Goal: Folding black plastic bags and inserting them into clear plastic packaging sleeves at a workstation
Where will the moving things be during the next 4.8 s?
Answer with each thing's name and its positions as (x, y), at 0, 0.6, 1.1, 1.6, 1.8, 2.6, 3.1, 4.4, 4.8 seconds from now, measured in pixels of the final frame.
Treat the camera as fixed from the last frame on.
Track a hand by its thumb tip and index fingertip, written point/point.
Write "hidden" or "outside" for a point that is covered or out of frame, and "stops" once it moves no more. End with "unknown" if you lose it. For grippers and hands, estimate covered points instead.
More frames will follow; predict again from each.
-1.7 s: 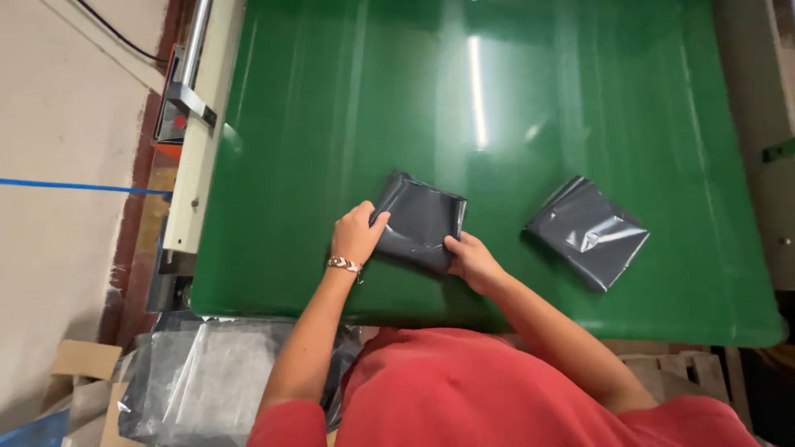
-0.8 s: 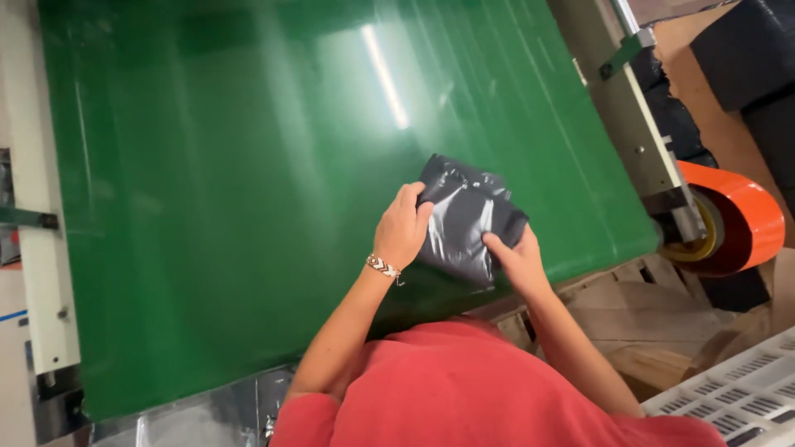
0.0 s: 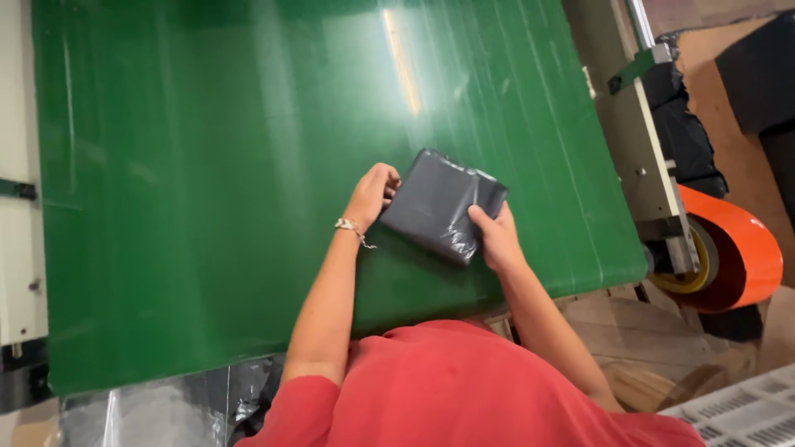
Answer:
folded black plastic bag: (443, 205) (454, 198) (447, 222) (376, 235) (382, 233) (407, 218) (396, 224) (398, 267) (423, 289)
clear plastic sleeve: hidden hidden hidden hidden hidden outside (166, 441) (173, 258) (231, 225)
left hand: (386, 165)/(398, 180) (441, 188)/(409, 162) (434, 211)/(421, 181) (160, 424)/(163, 422) (183, 415)/(161, 428) outside/(164, 442) outside (214, 262)/(222, 267) (291, 270)/(275, 241)
right hand: (473, 204)/(483, 195) (423, 250)/(439, 208) (456, 210)/(447, 176) (380, 227)/(385, 221) (385, 224)/(391, 219) (405, 206)/(410, 198) (398, 215)/(402, 210) (409, 257)/(410, 246) (436, 274)/(437, 263)

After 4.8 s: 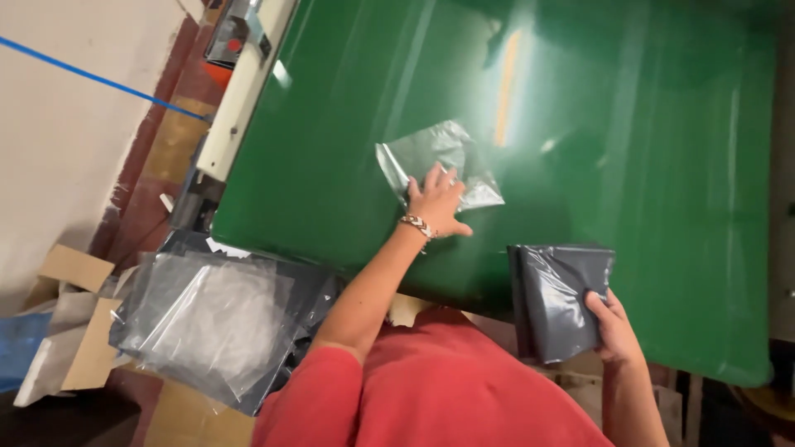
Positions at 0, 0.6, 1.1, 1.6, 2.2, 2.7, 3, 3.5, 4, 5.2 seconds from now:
folded black plastic bag: (562, 302) (559, 290) (568, 280) (558, 280) (551, 259) (446, 278) (425, 281) (450, 278) (481, 283) (431, 280)
clear plastic sleeve: (437, 164) (434, 168) (402, 123) (398, 136) (389, 254) (248, 361) (226, 345) hidden hidden hidden
clear plastic sleeve: hidden hidden hidden hidden hidden hidden hidden hidden (204, 303) (182, 307)
left hand: (471, 228)/(461, 196) (394, 146)/(378, 129) (412, 141)/(398, 126) (424, 182)/(418, 182) (361, 310)/(368, 307) (230, 388)/(236, 384) (185, 385)/(192, 380) (159, 326)/(150, 317) (162, 272)/(137, 278) (138, 288)/(138, 289)
right hand: (588, 294)/(585, 285) (588, 280)/(586, 274) (595, 271)/(593, 266) (588, 268)/(585, 260) (572, 255)/(567, 243) (460, 270)/(452, 248) (436, 277)/(430, 253) (465, 271)/(463, 258) (500, 280)/(502, 269) (448, 268)/(447, 256)

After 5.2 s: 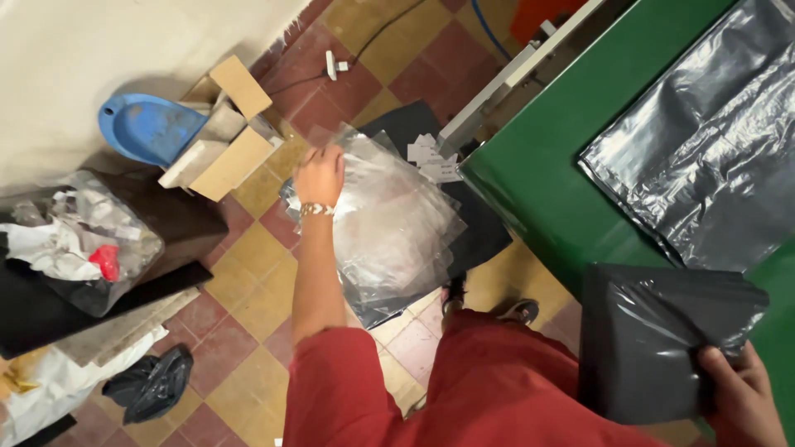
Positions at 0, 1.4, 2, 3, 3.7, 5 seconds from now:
folded black plastic bag: (665, 341) outside outside outside outside (772, 388)
clear plastic sleeve: (366, 199) outside outside outside outside outside
left hand: (339, 158)/(339, 159) outside outside outside/(793, 347) outside outside
right hand: (707, 347)/(706, 331) outside outside outside outside (793, 408)/outside

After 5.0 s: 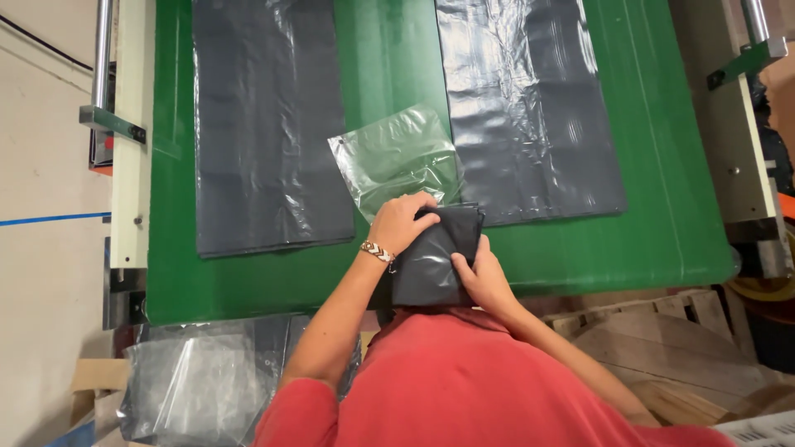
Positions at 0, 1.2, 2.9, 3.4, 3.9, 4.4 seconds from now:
folded black plastic bag: (437, 256) (428, 251) (377, 210) stops
clear plastic sleeve: (397, 164) (402, 180) (380, 216) stops
small white paper label: hidden hidden hidden hidden (185, 316) (333, 320)
left hand: (439, 215)/(435, 205) (378, 243)/(372, 242) (183, 335)/(185, 326) (205, 315)/(185, 305) (174, 326)/(174, 324) (311, 330)/(315, 324)
right hand: (452, 256)/(474, 238) (468, 218)/(475, 211) unknown

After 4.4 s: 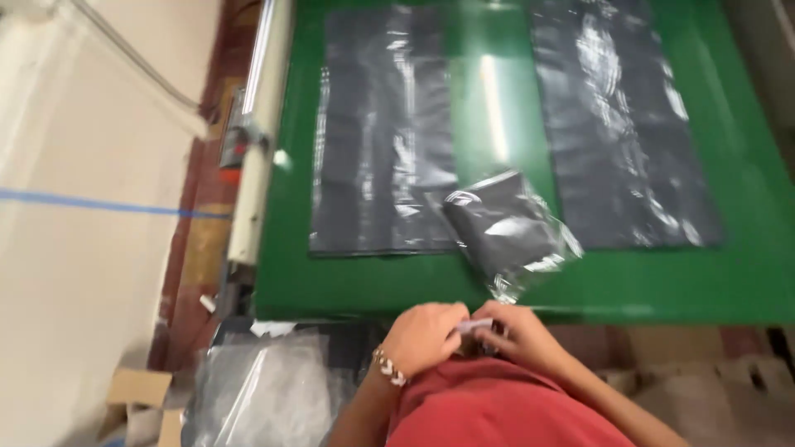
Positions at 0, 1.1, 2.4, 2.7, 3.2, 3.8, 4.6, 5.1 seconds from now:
folded black plastic bag: (503, 230) (503, 230) (496, 220) (616, 250) outside outside outside hidden
clear plastic sleeve: (506, 235) (506, 235) (501, 222) (623, 246) outside outside outside hidden
small white paper label: (475, 324) (527, 245) (491, 175) (595, 272) outside outside outside hidden
left hand: (455, 332)/(457, 327) (553, 268)/(545, 270) (572, 218)/(560, 218) (682, 248)/(670, 255) outside outside outside (646, 286)/(643, 253)
right hand: (479, 332)/(474, 324) (530, 260)/(526, 253) (549, 263)/(546, 256) (618, 305)/(668, 261) outside outside outside outside

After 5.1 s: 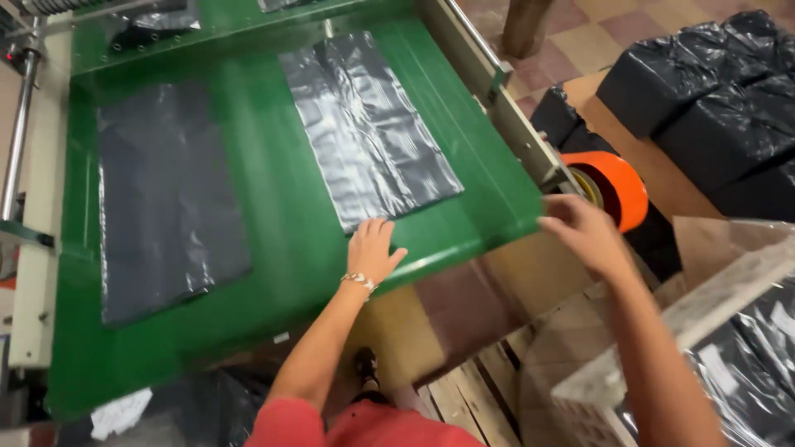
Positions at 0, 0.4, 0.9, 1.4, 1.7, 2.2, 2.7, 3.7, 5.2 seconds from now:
long black plastic bag: (369, 130) (364, 127) (366, 127) (363, 179) (370, 189) (376, 191) (381, 220) (376, 216) (372, 201)
left hand: (404, 253)/(392, 227) (387, 241)/(377, 211) (363, 226)/(358, 214) (308, 207)/(307, 202) (313, 181)/(309, 182) (314, 181)/(315, 189) (302, 200)/(308, 201) (349, 264)/(336, 230) (344, 207)/(328, 184)
right hand: (538, 223)/(544, 204) (430, 192)/(465, 179) (439, 155)/(444, 134) (424, 196)/(433, 191) (399, 147)/(418, 144) (380, 119)/(393, 117) (414, 193)/(408, 184) (376, 223)/(377, 191) (371, 99)/(370, 92)

